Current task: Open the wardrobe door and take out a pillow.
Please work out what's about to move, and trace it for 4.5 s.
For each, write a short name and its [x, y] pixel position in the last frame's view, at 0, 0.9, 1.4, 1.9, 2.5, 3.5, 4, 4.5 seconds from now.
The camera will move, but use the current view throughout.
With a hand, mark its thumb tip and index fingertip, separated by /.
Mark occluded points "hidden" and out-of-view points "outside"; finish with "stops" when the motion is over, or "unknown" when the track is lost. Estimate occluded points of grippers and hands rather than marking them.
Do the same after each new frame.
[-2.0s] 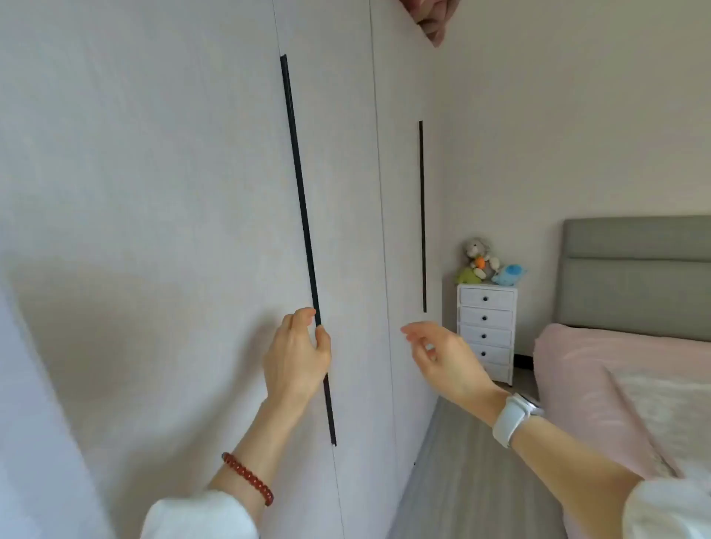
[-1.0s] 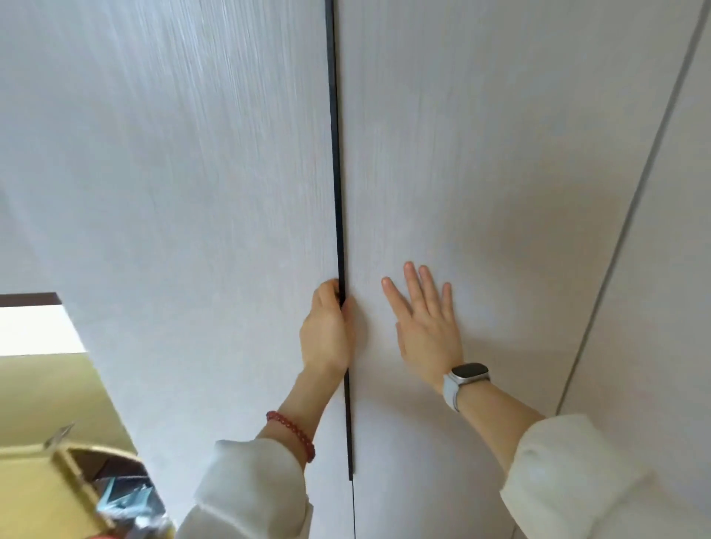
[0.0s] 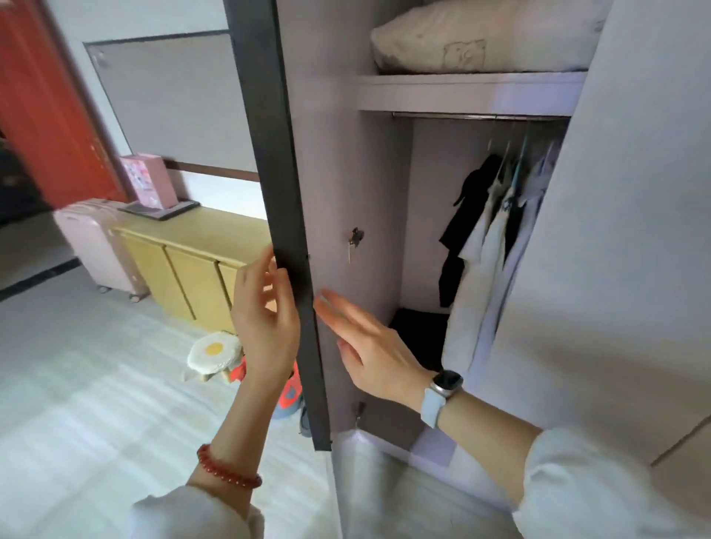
wardrobe door with long black handle: [298, 244] [242, 183] stops
plain wardrobe door: [617, 267] [617, 267] outside outside outside outside stops
white and pink cartoon-print pillow: [494, 39] [494, 39] [494, 39] [494, 39] [494, 39] [494, 39] [572, 51] [570, 56]
left hand: [279, 271]/[275, 243] [403, 237]/[403, 208] [596, 127]/[605, 83] [615, 169]/[663, 114] unknown
right hand: [342, 333]/[315, 292] [480, 251]/[463, 240] [660, 174]/[654, 136] [676, 218]/[680, 181] outside outside [657, 42]/outside [667, 35]/outside

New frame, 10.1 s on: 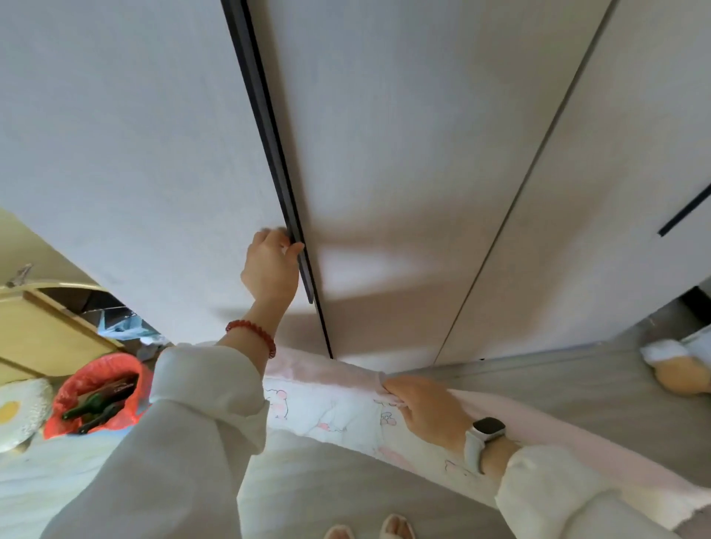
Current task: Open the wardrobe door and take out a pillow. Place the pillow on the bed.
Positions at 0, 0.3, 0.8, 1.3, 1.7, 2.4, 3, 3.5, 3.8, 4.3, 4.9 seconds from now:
wardrobe door with long black handle: [139, 144] [146, 132] [162, 189] [162, 189] [162, 189] hidden hidden hidden hidden hidden hidden
white and pink cartoon-print pillow: [389, 425] [391, 400] [375, 398] [187, 470] outside hidden hidden hidden hidden hidden hidden
left hand: [295, 242]/[290, 244] [297, 222]/[283, 227] [314, 300]/[301, 286] [121, 465]/[133, 455] outside unknown
right hand: [401, 396]/[396, 402] [411, 371]/[405, 376] [384, 365]/[380, 369] [210, 408]/[208, 413] outside unknown

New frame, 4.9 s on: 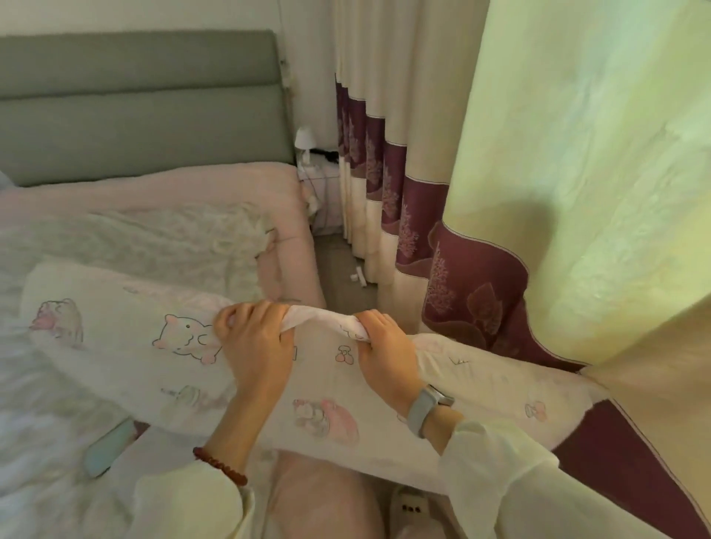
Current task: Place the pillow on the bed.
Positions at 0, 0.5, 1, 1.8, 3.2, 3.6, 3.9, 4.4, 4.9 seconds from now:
white and pink cartoon-print pillow: [317, 378] [262, 225] [245, 156] [214, 127] [210, 166] [213, 168] [212, 165] [220, 162] [225, 164]
left hand: [277, 325]/[283, 320] [229, 178]/[232, 182] [217, 111]/[219, 116] [189, 93]/[177, 75] [196, 158]/[179, 165] [230, 162]/[214, 173] [231, 161]/[217, 170] [241, 159]/[225, 166] [261, 162]/[243, 161]
right hand: [362, 333]/[358, 331] [292, 185]/[282, 179] [261, 120]/[253, 114] [217, 88]/[214, 82] [211, 136]/[216, 138] [246, 146]/[250, 144] [252, 144]/[258, 145] [262, 144]/[260, 140] [260, 153]/[256, 150]

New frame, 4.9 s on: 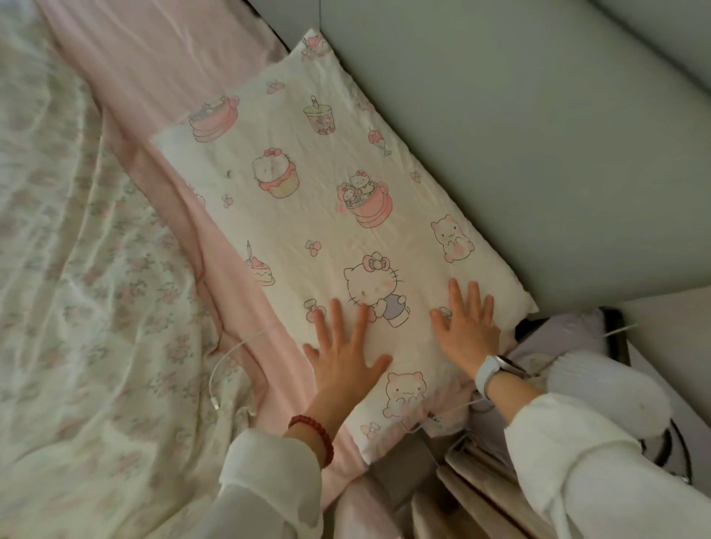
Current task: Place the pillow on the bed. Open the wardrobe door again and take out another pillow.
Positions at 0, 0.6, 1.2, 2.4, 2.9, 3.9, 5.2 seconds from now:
left hand: [390, 353]/[362, 302] outside unknown
right hand: [435, 309]/[451, 280] outside unknown

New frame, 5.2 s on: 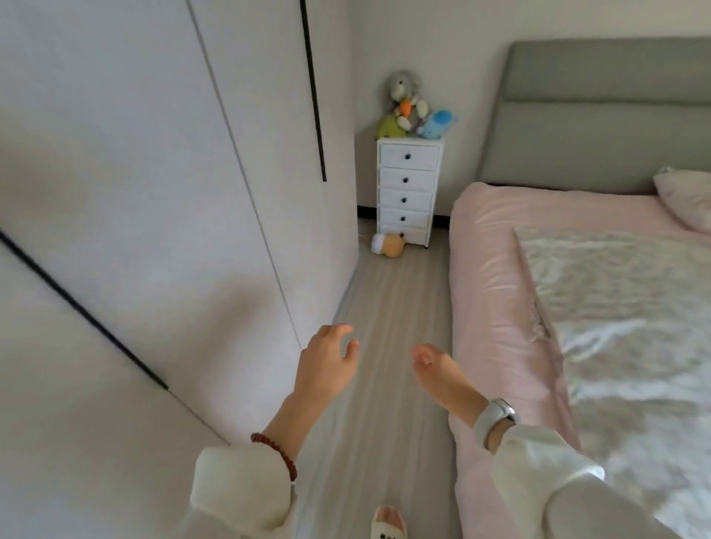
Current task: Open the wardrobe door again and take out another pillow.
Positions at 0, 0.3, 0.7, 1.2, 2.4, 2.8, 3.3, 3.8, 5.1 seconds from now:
wardrobe door with long black handle: [278, 167] [278, 167] [278, 167] outside [385, 72] [353, 80] outside outside hidden
plain wardrobe door: [337, 156] [337, 156] [337, 156] [337, 156] [337, 156] [337, 156] [337, 156] outside outside
left hand: [352, 339]/[350, 327] [373, 221]/[370, 215] [347, 108]/[341, 99] [313, 53]/[301, 41] [418, 77]/[415, 60] [420, 101]/[420, 78] outside outside outside
right hand: [417, 359]/[407, 355] [417, 243]/[409, 241] [391, 144]/[387, 147] [322, 67]/[313, 44] [409, 122]/[407, 95] [391, 118]/[388, 113] [333, 5]/outside outside outside

